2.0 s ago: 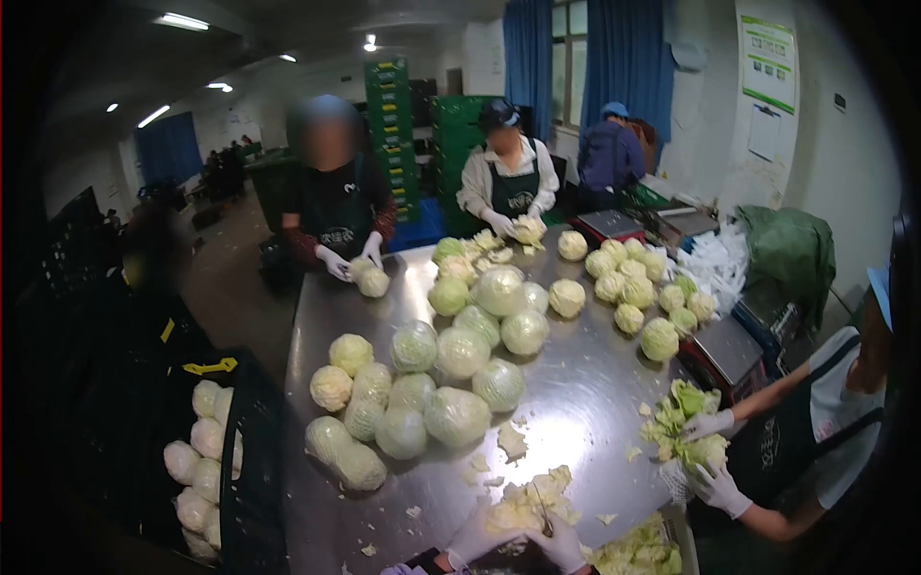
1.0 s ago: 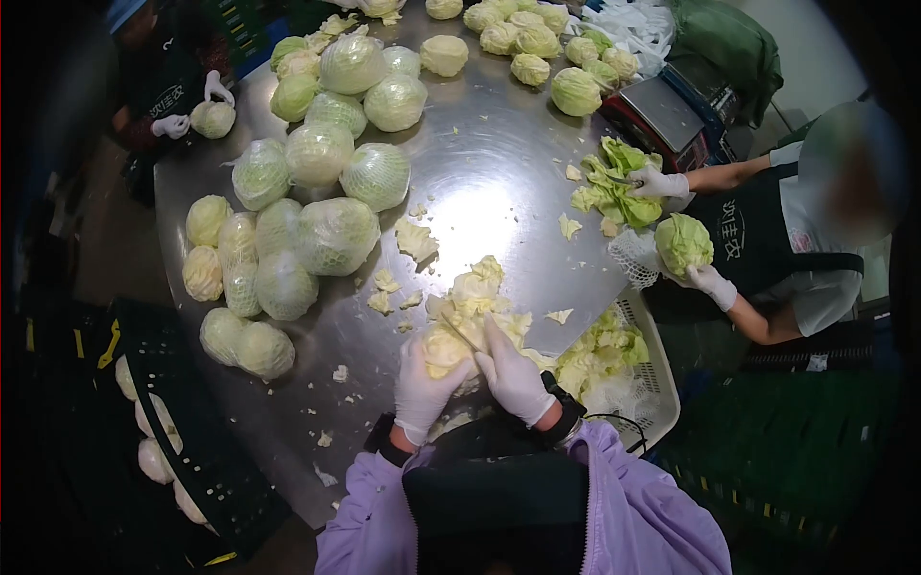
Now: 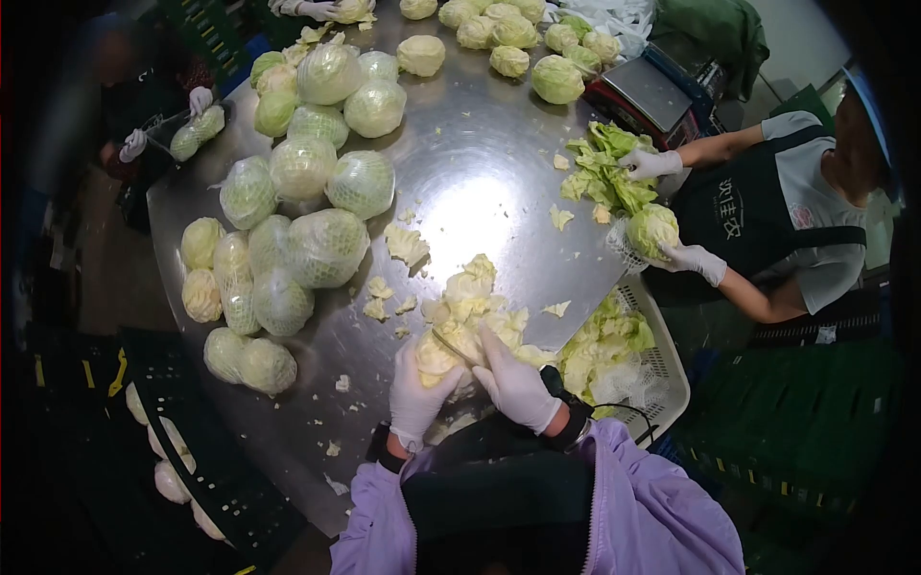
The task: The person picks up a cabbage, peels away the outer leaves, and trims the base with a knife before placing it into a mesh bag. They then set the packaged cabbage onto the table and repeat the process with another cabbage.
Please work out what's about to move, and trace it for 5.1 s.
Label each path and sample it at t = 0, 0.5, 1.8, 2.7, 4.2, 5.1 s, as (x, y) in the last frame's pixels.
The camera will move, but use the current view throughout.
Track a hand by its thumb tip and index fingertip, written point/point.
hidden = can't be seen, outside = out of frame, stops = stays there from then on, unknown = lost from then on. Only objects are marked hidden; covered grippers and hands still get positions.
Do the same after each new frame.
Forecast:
pale yellow cabbage: (443, 356) (451, 356) (445, 369) (425, 373) (421, 381) (453, 361)
curved knife: (456, 346) (466, 329) (463, 348) (487, 300) hidden (477, 331)
left hand: (461, 372)/(421, 338) (470, 369)/(429, 335) (462, 390)/(412, 358) (435, 407)/(393, 358) (438, 398)/(415, 368) (464, 385)/(463, 354)
right hand: (477, 371)/(486, 325) (477, 353)/(485, 321) (474, 370)/(481, 335) (469, 310)/(472, 321) (440, 401)/(434, 364) (466, 375)/(459, 369)

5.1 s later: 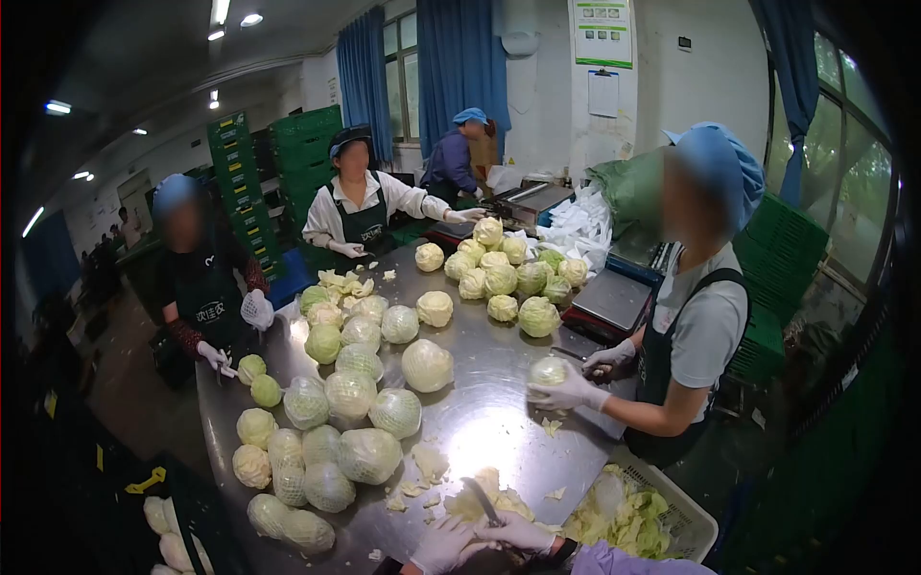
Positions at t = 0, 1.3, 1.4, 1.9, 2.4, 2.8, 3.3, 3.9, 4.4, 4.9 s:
pale yellow cabbage: (469, 529) (426, 537) (425, 532) (468, 538) (469, 537) (466, 534) (470, 532) (443, 543) (425, 544) (438, 525)
curved knife: (485, 505) (475, 505) (475, 509) (475, 528) (475, 521) (470, 519) (484, 510) (449, 521) (457, 510) (466, 498)
pile of loose cabbage leaves: (491, 497) (485, 499) (514, 500) (573, 501) stops
left hand: (479, 546)/(477, 524) (402, 552)/(418, 537) (422, 553)/(411, 527) (482, 562)/(444, 526) (486, 557)/(454, 521) (485, 552)/(453, 519) (474, 556)/(446, 514) (462, 564)/(418, 523) (418, 540)/(395, 525) (447, 545)/(415, 519)
right hand: (478, 534)/(474, 532) (474, 526)/(474, 512) (512, 514)/(511, 503) (489, 541)/(493, 510) (483, 533)/(486, 505) (480, 530)/(483, 501) (489, 511)/(490, 503) (457, 543)/(453, 521) (442, 537)/(441, 514) (465, 506)/(463, 494)

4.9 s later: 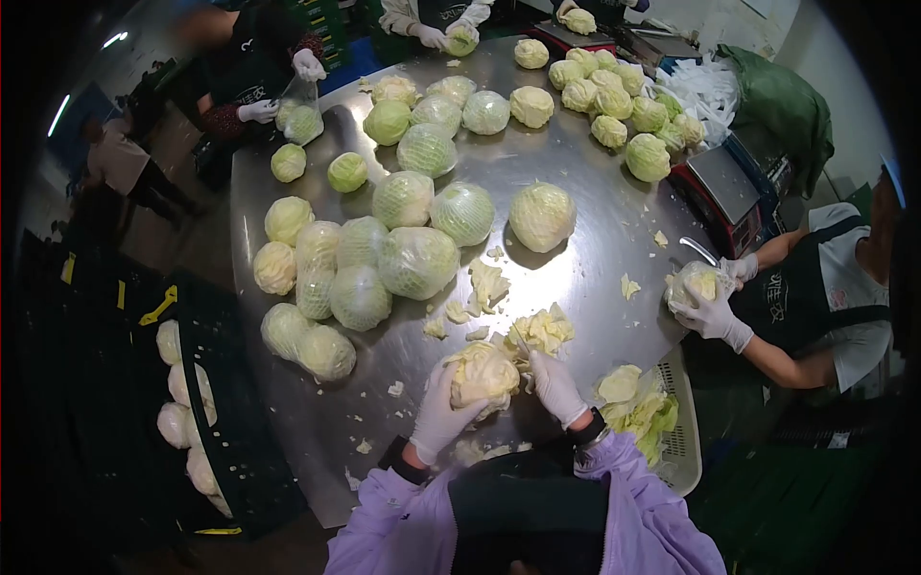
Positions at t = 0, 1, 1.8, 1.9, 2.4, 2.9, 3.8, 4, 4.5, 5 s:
pale yellow cabbage: (482, 377) (496, 361) (495, 366) (499, 367) (481, 378) (454, 399) (481, 365) (492, 371) (485, 379) (500, 384)
curved knife: (524, 349) (505, 363) (503, 346) (509, 331) (528, 324) (545, 318) (560, 334) (565, 339) (601, 339) (559, 377)
small heap of cabbage trimmings: (541, 331) (541, 331) (541, 331) (541, 331) (530, 345) (522, 346) (576, 322) stops
left hand: (484, 404)/(457, 361) (514, 384)/(482, 342) (515, 375)/(481, 338) (519, 375)/(485, 336) (482, 406)/(460, 357) (459, 440)/(420, 379) (478, 374)/(475, 340) (510, 384)/(503, 345) (487, 386)/(493, 351) (448, 397)/(474, 345)
right hand: (522, 361)/(521, 341) (524, 376)/(535, 337) (519, 356)/(523, 337) (524, 348)/(528, 334) (549, 327)/(548, 328) (551, 326)/(541, 327) (578, 393)/(592, 351) (542, 366)/(545, 346) (562, 359)/(565, 348) (551, 395)/(550, 356)

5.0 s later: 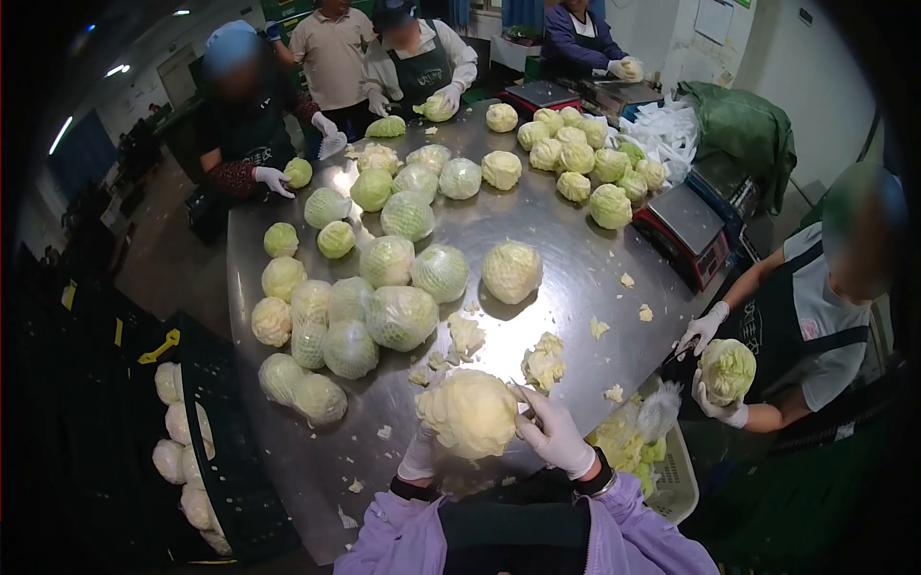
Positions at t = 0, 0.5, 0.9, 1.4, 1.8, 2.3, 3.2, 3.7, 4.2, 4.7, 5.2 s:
pale yellow cabbage: (472, 413) (469, 414) (466, 415) (461, 410) (459, 419) (444, 380) (577, 343) (591, 238) stops
curved knife: (524, 404) (553, 387) (529, 400) (542, 388) hidden hidden hidden (601, 310) (597, 358) (589, 415) (522, 428)
small heap of cabbage trimmings: (543, 362) (543, 362) (543, 362) (543, 362) (543, 362) (543, 362) (543, 362) (543, 362) (583, 402) hidden hidden
left hand: (427, 424)/(451, 383) (426, 413)/(455, 386) (450, 430)/(448, 389) (460, 419)/(470, 394) (477, 429)/(476, 398) (469, 406)/(460, 379) (479, 399)/(462, 367) (471, 395)/(443, 345) (581, 448)/(591, 408) (497, 455)/(492, 431) (311, 419)/(278, 413)
right hand: (518, 420)/(514, 387) (522, 412)/(526, 386) (508, 422)/(515, 402) (518, 404)/(523, 380) (497, 414)/(505, 386) (487, 438)/(488, 395) (605, 359)/(573, 354) (599, 286)/(585, 288) (605, 384)/(604, 379) (569, 427)/(557, 423) (527, 461)/(514, 453)

